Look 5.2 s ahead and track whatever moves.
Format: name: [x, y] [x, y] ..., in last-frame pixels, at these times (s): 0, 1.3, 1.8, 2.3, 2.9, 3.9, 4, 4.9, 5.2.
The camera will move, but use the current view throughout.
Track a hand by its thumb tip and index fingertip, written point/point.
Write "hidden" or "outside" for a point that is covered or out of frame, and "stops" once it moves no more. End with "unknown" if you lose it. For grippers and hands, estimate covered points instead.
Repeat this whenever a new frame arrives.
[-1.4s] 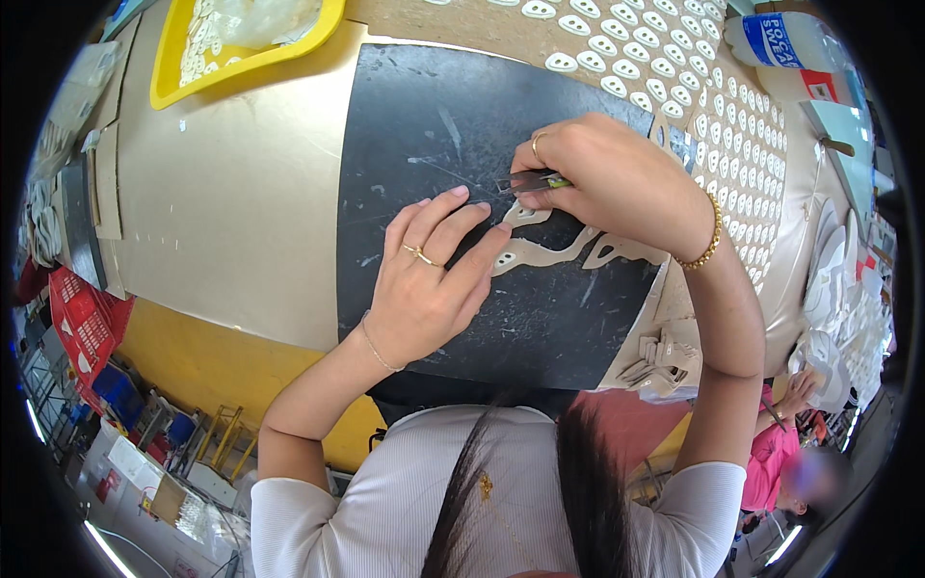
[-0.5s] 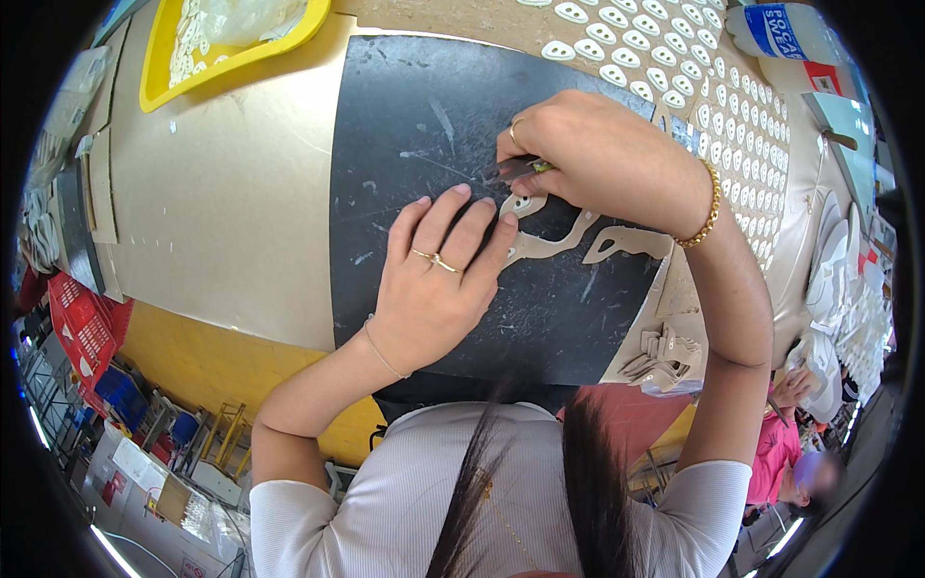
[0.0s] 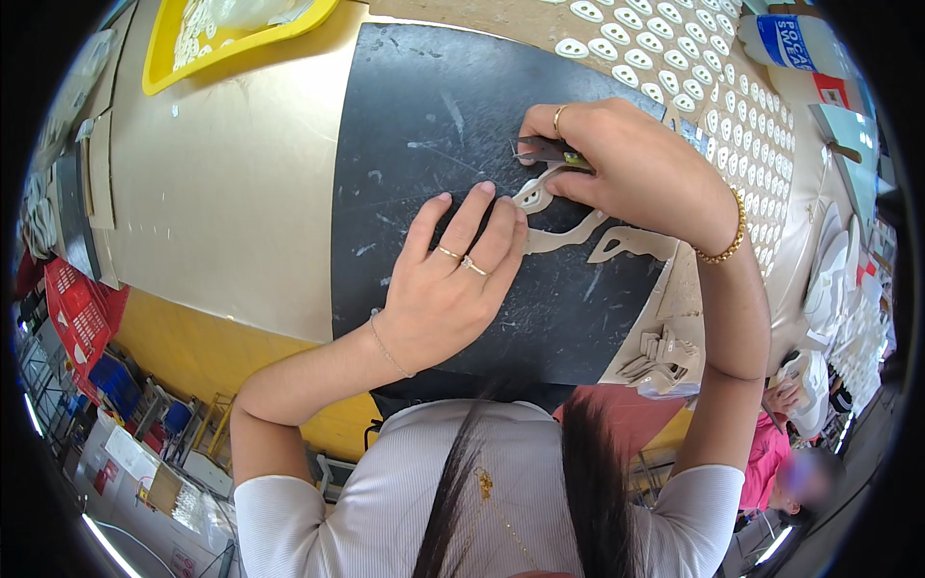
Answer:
green and blue thread snips: [549, 152] [539, 153] [529, 150] [600, 254] [547, 250] [562, 225] [563, 219] [551, 247] [574, 259]
beige U-shaped shoe strip: [575, 234] [572, 223] [572, 215] [595, 161] [595, 155] [590, 143] [591, 140] [593, 148] [597, 164]
left hand: [484, 262]/[513, 218] [498, 259]/[511, 219] [493, 255]/[530, 206] [496, 254]/[526, 204] [486, 246]/[519, 196] [488, 234]/[516, 193] [487, 232]/[518, 191] [478, 220]/[512, 175] [462, 203]/[495, 147]
right hand: [553, 174]/[535, 145] [552, 168]/[544, 141] [549, 162]/[543, 139] [603, 234]/[585, 196] [561, 239]/[540, 194] [582, 214]/[542, 180] [582, 213]/[543, 180] [569, 241]/[541, 203] [596, 174]/[604, 124]

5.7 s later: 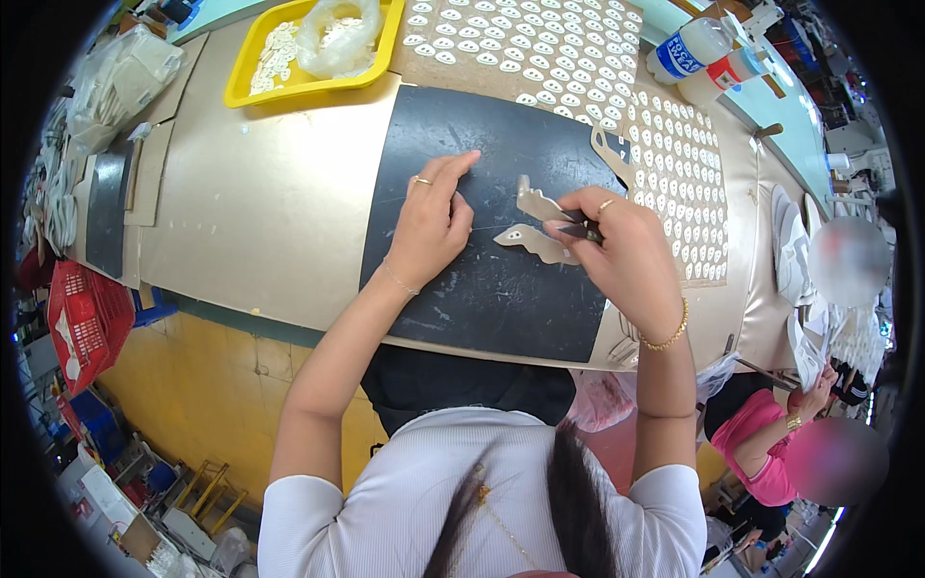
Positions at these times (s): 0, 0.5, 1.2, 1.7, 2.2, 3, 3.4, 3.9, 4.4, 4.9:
green and blue thread snips: [581, 228] [721, 354] [683, 365] [693, 290] [687, 276] [700, 279] [703, 294] [695, 299] [527, 265] [520, 258]
beige U-shaped shoe strip: [555, 234] [680, 330] [652, 350] stops
small white two-hole eyelet piece: hidden hidden [701, 276] [701, 276] [695, 273] [690, 269] [690, 278] [677, 281] [510, 239] [501, 242]
left hand: [456, 198]/[474, 152] [459, 198]/[483, 172] [439, 189]/[464, 161] [553, 298]/[591, 281] [599, 323]/[620, 306] [602, 321]/[624, 302] [601, 321]/[625, 303] [605, 325]/[628, 307] [480, 270]/[476, 249] [487, 245]/[493, 219]
right hand: [561, 236]/[563, 210] [681, 334]/[690, 319] [673, 355]/[687, 349] [687, 294]/[694, 285] [692, 284]/[692, 278] [689, 285]/[691, 271] [690, 297]/[692, 284] [681, 301]/[685, 283] [517, 267]/[524, 249] [522, 266]/[529, 242]

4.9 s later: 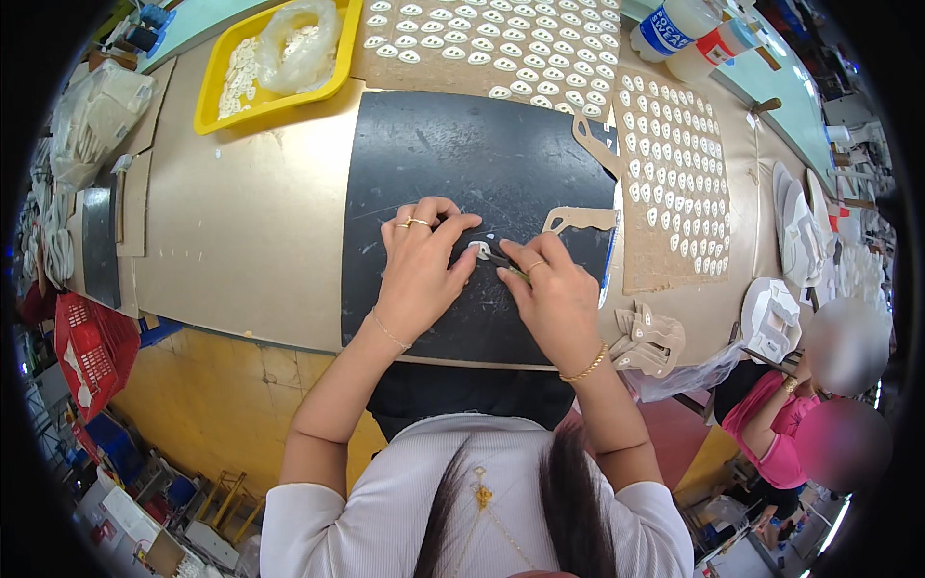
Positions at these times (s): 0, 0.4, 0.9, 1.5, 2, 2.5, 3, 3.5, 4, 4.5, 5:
green and blue thread snips: [503, 263] [601, 226] [587, 229] [550, 241] [519, 247] [502, 255] [500, 252] [505, 250] [506, 247] [547, 255] [494, 329]
beige U-shaped shoe strip: [582, 218] [570, 218] [558, 226] [519, 255] [492, 269] [484, 271] [485, 272] [486, 272] [487, 274] [507, 288] [495, 269]
left hand: [469, 251]/[473, 223] [465, 249]/[466, 222] [462, 257]/[464, 240] [453, 253]/[454, 235] [451, 261]/[443, 256] [452, 254]/[442, 250] [450, 254]/[443, 246] [445, 282]/[468, 261] [448, 276]/[463, 259] [449, 297]/[468, 259] [450, 296]/[470, 261]
right hand: [506, 271]/[511, 246] [582, 224]/[590, 198] [572, 230]/[584, 219] [514, 246]/[522, 244] [487, 251]/[499, 262] [482, 254]/[498, 267] [482, 255]/[498, 267] [484, 255]/[499, 266] [484, 253]/[502, 265] [517, 260]/[516, 253] [511, 307]/[497, 296]

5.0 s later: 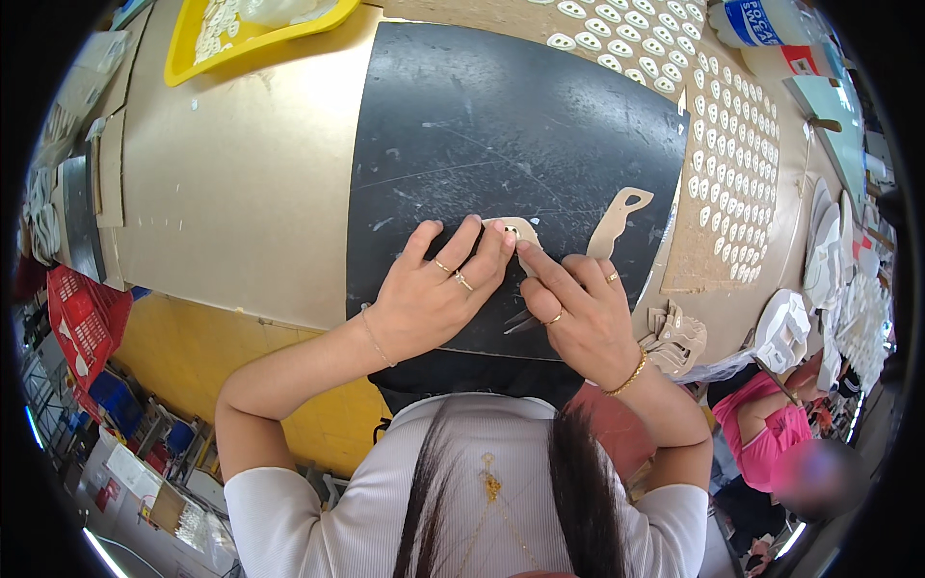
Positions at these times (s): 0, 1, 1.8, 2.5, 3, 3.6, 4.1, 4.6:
green and blue thread snips: [523, 321] [531, 322] [540, 280] [559, 281] [572, 255] [543, 198] [562, 168] [583, 48]
beige U-shaped shoe strip: [532, 253] [531, 265] [531, 262] [546, 288] [563, 304] [561, 307] [573, 309] [589, 309]
left hand: [474, 275]/[504, 240] [481, 280]/[503, 250] [483, 277]/[497, 264] [478, 266]/[499, 257] [487, 267]/[506, 256] [487, 270]/[501, 264] [495, 263]/[525, 242] [529, 81]/[538, 48]
right hand: [544, 297]/[532, 286] [551, 299]/[542, 290] [542, 273]/[534, 261] [564, 272]/[552, 261] [568, 248]/[559, 229] [521, 213]/[535, 200] [542, 176]/[555, 144] [605, 61]/[599, 51]

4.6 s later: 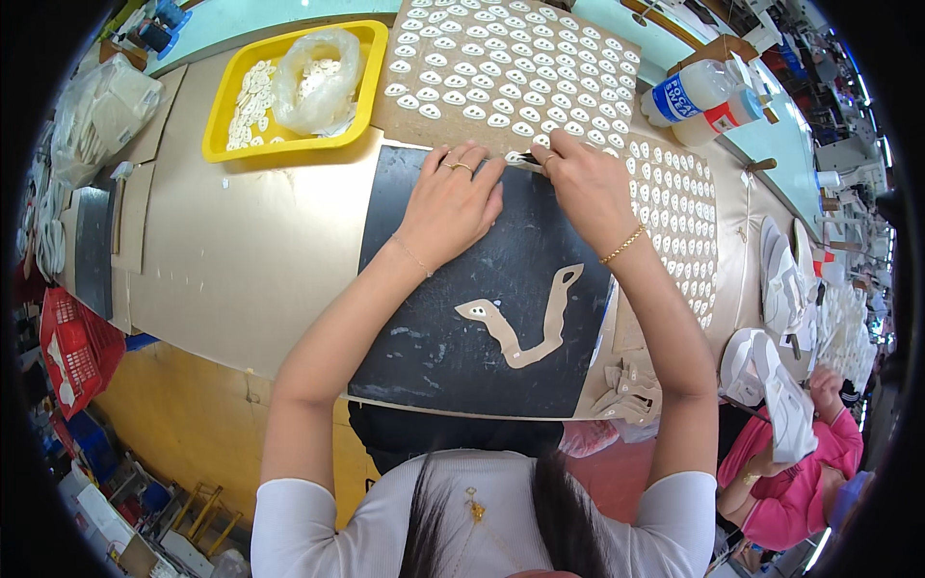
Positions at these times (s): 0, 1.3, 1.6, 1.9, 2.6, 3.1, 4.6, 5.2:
green and blue thread snips: [532, 159] [524, 168] [497, 226] [484, 242] [614, 291] [578, 314] [524, 259] [524, 256]
beige U-shaped shoe strip: [532, 355] [532, 355] [532, 355] [532, 355] [532, 355] [532, 352] [535, 296] [536, 299]
small white two-hole eyelet piece: [513, 156] [498, 156] [467, 209] [462, 228] [508, 272] [499, 281] stops
left hand: [491, 190]/[497, 163] [474, 183]/[465, 148] [461, 232]/[452, 199] [464, 247]/[456, 224] [497, 272]/[504, 265] [493, 289]/[487, 279] [456, 300]/[471, 282] [463, 313]/[484, 285]
right hand: [549, 167]/[545, 159] [536, 185]/[526, 154] [519, 262]/[504, 214] [522, 307]/[508, 233] [584, 288]/[600, 263] [551, 312]/[570, 312] [512, 267]/[514, 257] [510, 261]/[515, 256]

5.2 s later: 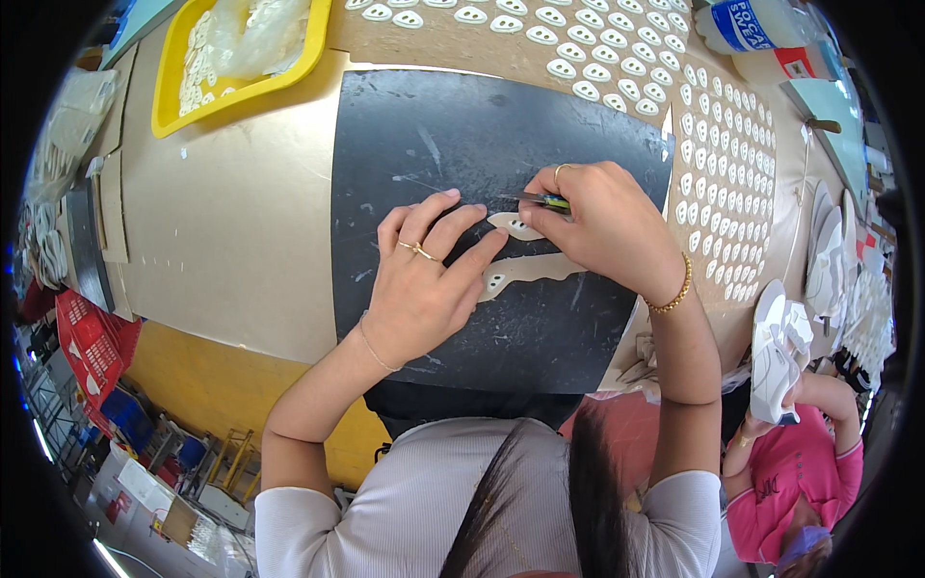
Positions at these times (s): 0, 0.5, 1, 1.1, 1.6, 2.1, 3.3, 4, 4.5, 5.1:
green and blue thread snips: [548, 202] [543, 200] [557, 198] [556, 197] [542, 190] [550, 299] [548, 298] [584, 251] [606, 219] [718, 363]
beige U-shaped shoe strip: [561, 264] [563, 265] [565, 260] [563, 260] [572, 256] [583, 201] [585, 197] [594, 234] [590, 266] [699, 426]
small white two-hole eyelet piece: [494, 282] [496, 281] hidden hidden hidden hidden [501, 276] [498, 261] [496, 251] hidden
left hand: [471, 271]/[496, 239] [479, 268]/[503, 235] [486, 267]/[501, 233] [486, 266]/[500, 234] [484, 274]/[515, 240] [496, 274]/[517, 237] [477, 264]/[500, 219] [486, 244]/[508, 219] [457, 207]/[477, 159] [462, 195]/[484, 170]
right hand: [529, 210]/[536, 201] [530, 210]/[535, 201] [541, 216]/[547, 190] [542, 215]/[548, 193] [549, 205]/[547, 188] [555, 280]/[551, 264] [550, 274]/[553, 263] [607, 222]/[596, 190] [576, 238]/[602, 214] [685, 343]/[688, 329]

